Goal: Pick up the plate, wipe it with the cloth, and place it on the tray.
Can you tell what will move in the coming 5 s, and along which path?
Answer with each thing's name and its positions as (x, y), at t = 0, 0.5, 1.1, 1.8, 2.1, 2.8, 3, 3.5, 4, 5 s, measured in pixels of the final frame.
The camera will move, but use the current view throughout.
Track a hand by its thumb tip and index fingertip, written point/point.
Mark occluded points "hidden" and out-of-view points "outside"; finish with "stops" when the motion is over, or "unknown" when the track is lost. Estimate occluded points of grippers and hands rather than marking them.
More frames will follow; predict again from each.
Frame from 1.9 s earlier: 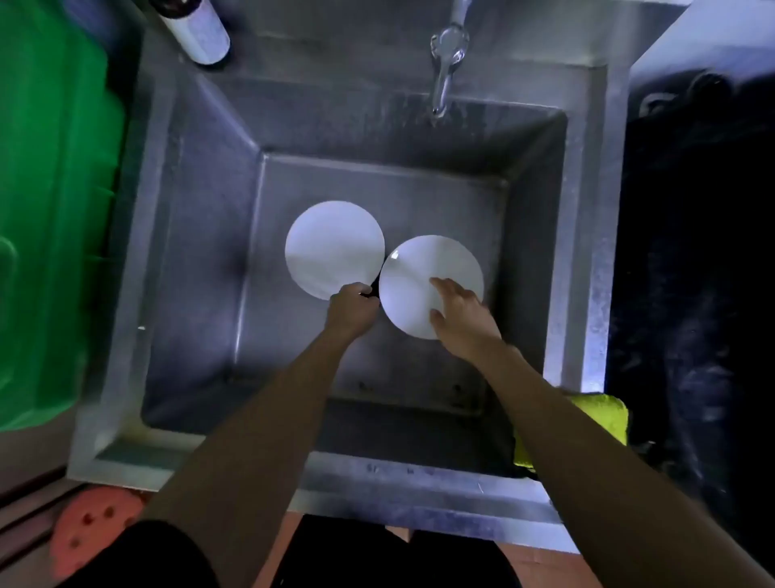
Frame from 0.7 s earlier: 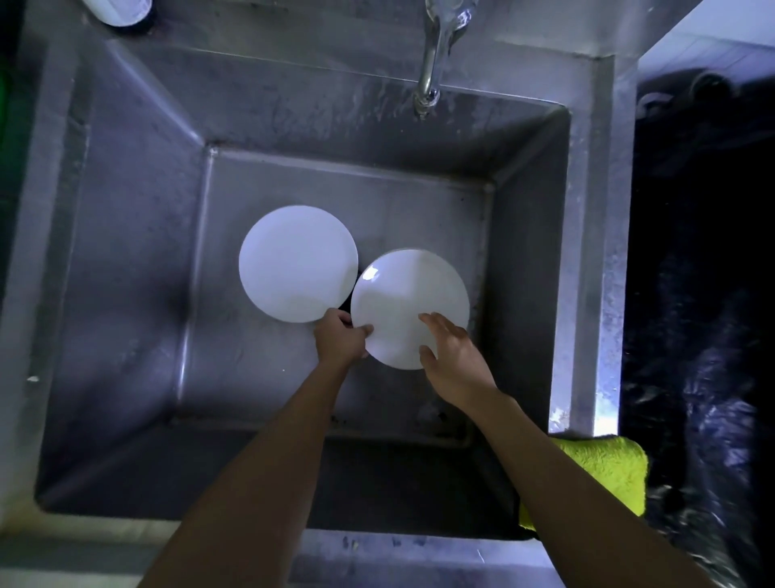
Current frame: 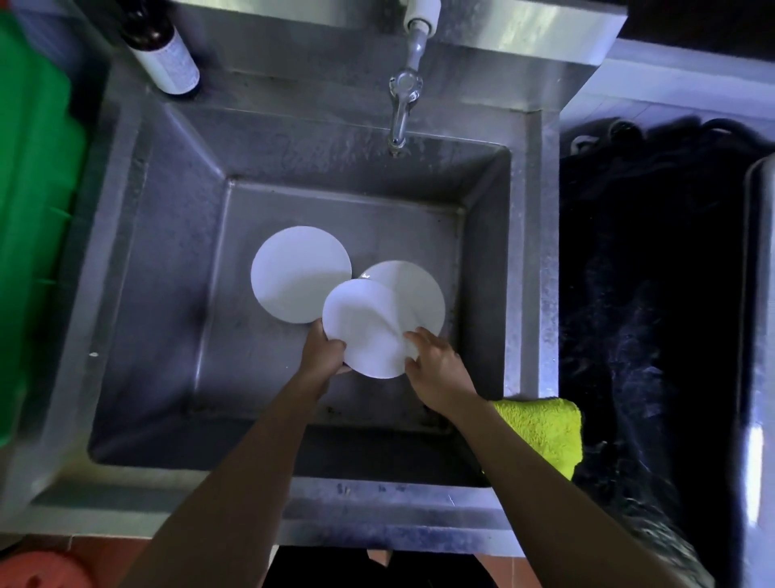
white round plate: (371, 329) (371, 349) (417, 370) (437, 370) (433, 367) (332, 376) (309, 373) (289, 429) (269, 432) (242, 397)
yellow cloth with black trim: (534, 436) (534, 436) (534, 436) (531, 425) (511, 406) (348, 377) (334, 366) (359, 310) (263, 309) (315, 258)
left hand: (341, 346)/(347, 315) (346, 360)/(344, 320) (386, 377)/(390, 334) (398, 380)/(402, 333) (388, 385)/(397, 337) (289, 412)/(297, 358) (268, 413)/(278, 354) (240, 450)/(265, 404) (209, 432)/(239, 389) (189, 423)/(220, 352)
right hand: (410, 360)/(407, 334) (454, 408)/(458, 379) (474, 447)/(508, 400) (515, 453)/(525, 425) (507, 438)/(506, 399) (328, 418)/(342, 352) (303, 417)/(331, 339) (318, 350)/(354, 268) (219, 369)/(236, 269) (270, 280)/(307, 194)

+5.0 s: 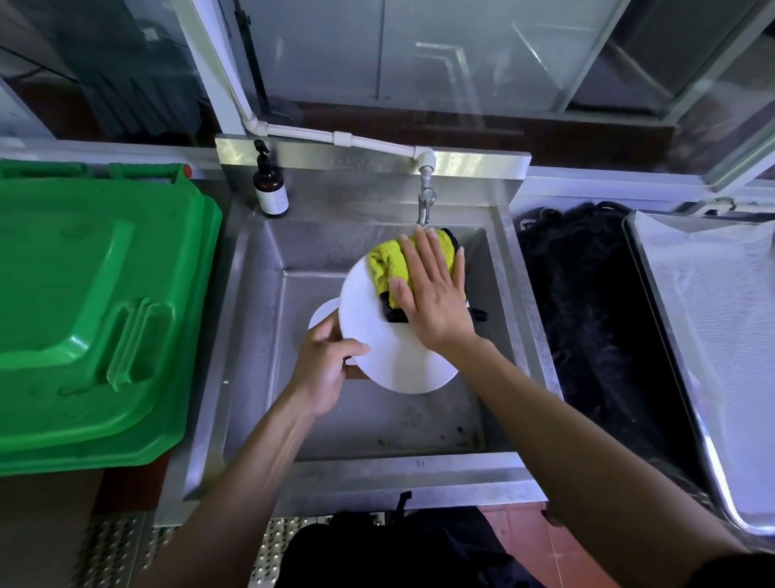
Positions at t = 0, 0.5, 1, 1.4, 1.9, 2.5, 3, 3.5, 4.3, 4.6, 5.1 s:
white round plate: (403, 320) (382, 299) (362, 288) (365, 292) (376, 298) (379, 318) (380, 335) (401, 314) (449, 297) (439, 288) (452, 291)
yellow cloth with black trim: (412, 269) (410, 314) (389, 325) (411, 324) (421, 331) (434, 319) (426, 308) (447, 304) (485, 308) (512, 296) (483, 303)
left hand: (366, 349)/(373, 317) (360, 337)/(360, 307) (347, 340)/(341, 305) (349, 344)/(341, 311) (360, 350)/(356, 319) (335, 350)/(341, 326) (328, 337)/(348, 314) (356, 313)/(379, 288) (423, 291)/(426, 290) (425, 288)/(419, 282) (444, 299)/(436, 287)
right hand: (399, 275)/(408, 238) (394, 313)/(410, 284) (367, 329)/(386, 297) (395, 324)/(435, 296) (412, 329)/(434, 312) (425, 323)/(445, 290) (421, 326)/(430, 279) (456, 323)/(456, 287) (501, 319)/(497, 290) (516, 317)/(527, 266) (486, 302)/(482, 273)

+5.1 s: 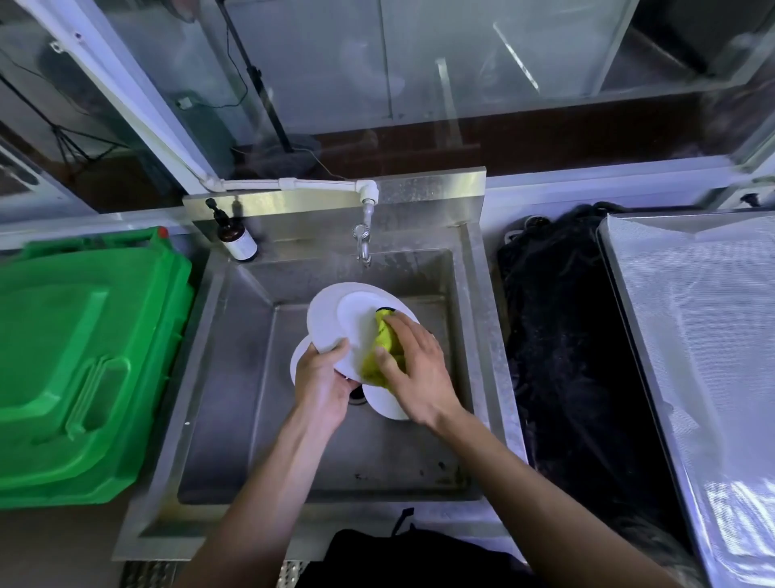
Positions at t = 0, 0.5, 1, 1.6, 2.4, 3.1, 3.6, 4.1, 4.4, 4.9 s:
white round plate: (363, 333) (358, 319) (355, 322) (363, 336) (387, 378) (386, 383) (372, 362) (350, 350) (335, 338) (312, 341)
yellow cloth with black trim: (386, 347) (386, 346) (399, 335) (408, 315) (364, 333) (377, 330) (399, 337) (382, 339) (354, 352) (355, 353)
left hand: (348, 344)/(351, 330) (343, 337)/(346, 321) (337, 342)/(338, 321) (347, 364)/(350, 334) (359, 392)/(371, 368) (360, 391)/(371, 365) (360, 387)/(362, 361) (342, 363)/(350, 345) (321, 360)/(327, 337) (283, 365)/(303, 343)
right hand: (378, 348)/(386, 315) (361, 364)/(369, 325) (393, 344)/(411, 303) (414, 316)/(422, 280) (364, 358)/(337, 321) (383, 342)/(366, 306) (404, 344)/(412, 310) (368, 355)/(369, 322) (330, 376)/(334, 339) (340, 371)/(368, 328)

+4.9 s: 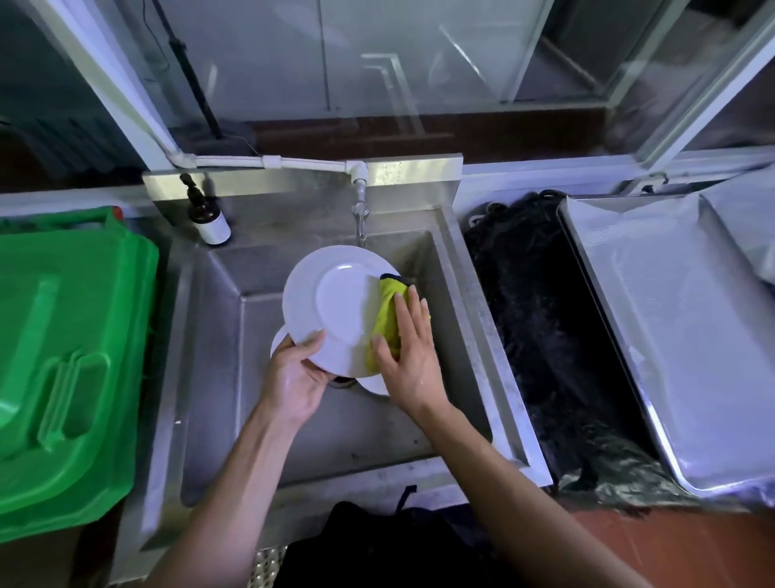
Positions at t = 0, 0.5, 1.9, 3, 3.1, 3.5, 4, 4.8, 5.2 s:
white round plate: (345, 310) (343, 336) (598, 258) (650, 265) stops
yellow cloth with black trim: (391, 318) (396, 325) (665, 326) (722, 326) (721, 325) (718, 327) (711, 319) (474, 311) (409, 337)
left hand: (324, 333)/(334, 313) (312, 360)/(323, 338) (577, 271)/(614, 258) (630, 290)/(667, 277) (627, 286)/(665, 272) (618, 293)/(654, 282) (627, 302)/(634, 299) (418, 325)/(421, 315) (361, 363)/(360, 351)
right hand: (379, 335)/(401, 293) (391, 330)/(411, 296) (670, 341)/(673, 302) (719, 334)/(732, 312) (716, 332)/(728, 311) (713, 334)/(724, 312) (710, 334)/(716, 303) (479, 323)/(468, 291) (415, 349)/(403, 318)

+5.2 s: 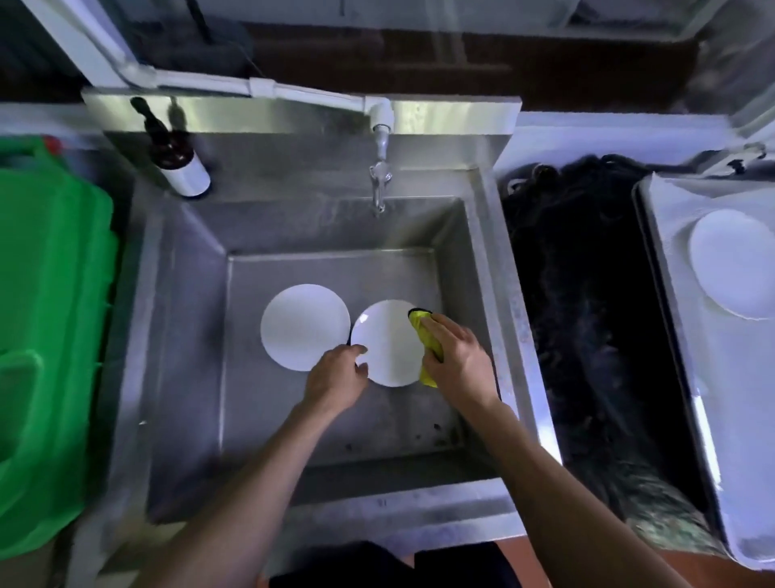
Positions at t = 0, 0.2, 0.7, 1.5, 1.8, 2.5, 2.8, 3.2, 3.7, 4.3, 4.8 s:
white round plate: (392, 343) (392, 343) (392, 343) (393, 336) (390, 345) (384, 354) (384, 361) (415, 368) (402, 397) (379, 430) (342, 442)
yellow cloth with black trim: (427, 344) (414, 338) (404, 344) (407, 349) (413, 357) (420, 368) (418, 367) (395, 358) (384, 359) (356, 355) (354, 290)
left hand: (366, 364)/(365, 347) (357, 366)/(361, 354) (359, 368)/(359, 364) (364, 363)/(355, 361) (364, 374)/(353, 373) (357, 371)/(357, 348) (357, 386)/(353, 349) (377, 383)/(381, 343) (359, 388)/(372, 339) (340, 394)/(360, 345) (325, 397)/(334, 342)
right hand: (433, 360)/(422, 320) (419, 352)/(408, 315) (409, 353)/(396, 325) (412, 354)/(402, 328) (417, 364)/(408, 336) (426, 375)/(412, 344) (424, 378)/(412, 344) (408, 368)/(388, 334) (390, 372)/(378, 331) (358, 384)/(337, 330) (355, 307)/(344, 253)

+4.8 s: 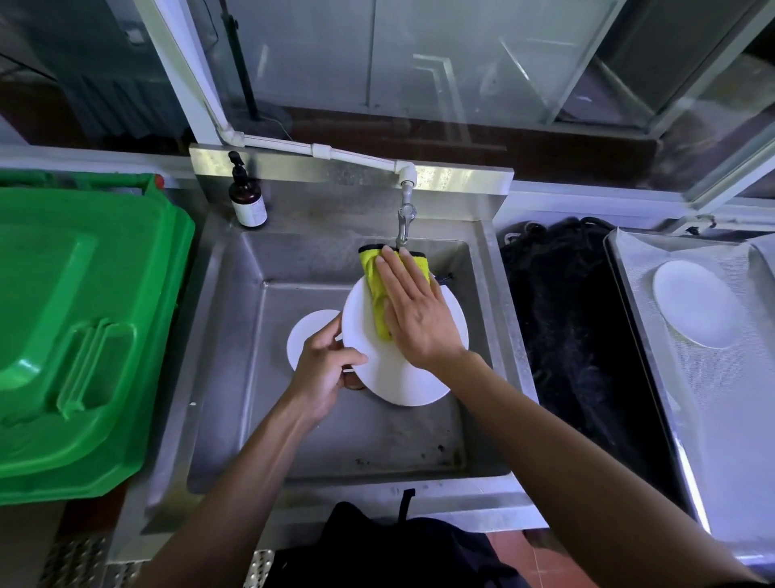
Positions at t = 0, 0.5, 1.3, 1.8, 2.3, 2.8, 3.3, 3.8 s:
white round plate: (404, 335) (392, 323) (384, 309) (384, 317) (404, 351) (397, 335) (394, 319) (389, 306)
yellow cloth with black trim: (391, 286) (431, 298) (386, 346) (430, 326) (392, 317) (424, 313) (401, 351) (431, 343)
left hand: (366, 362)/(375, 322) (361, 355)/(361, 310) (356, 353)/(355, 313) (354, 358)/(355, 320) (364, 373)/(372, 335) (364, 369)/(366, 330) (365, 361)/(366, 324) (365, 354)/(359, 322)
right hand: (391, 298)/(385, 259) (424, 309)/(427, 274) (378, 363)/(381, 323) (423, 336)/(427, 300) (393, 333)/(382, 294) (416, 322)/(424, 287) (388, 364)/(394, 326) (425, 351)/(452, 322)

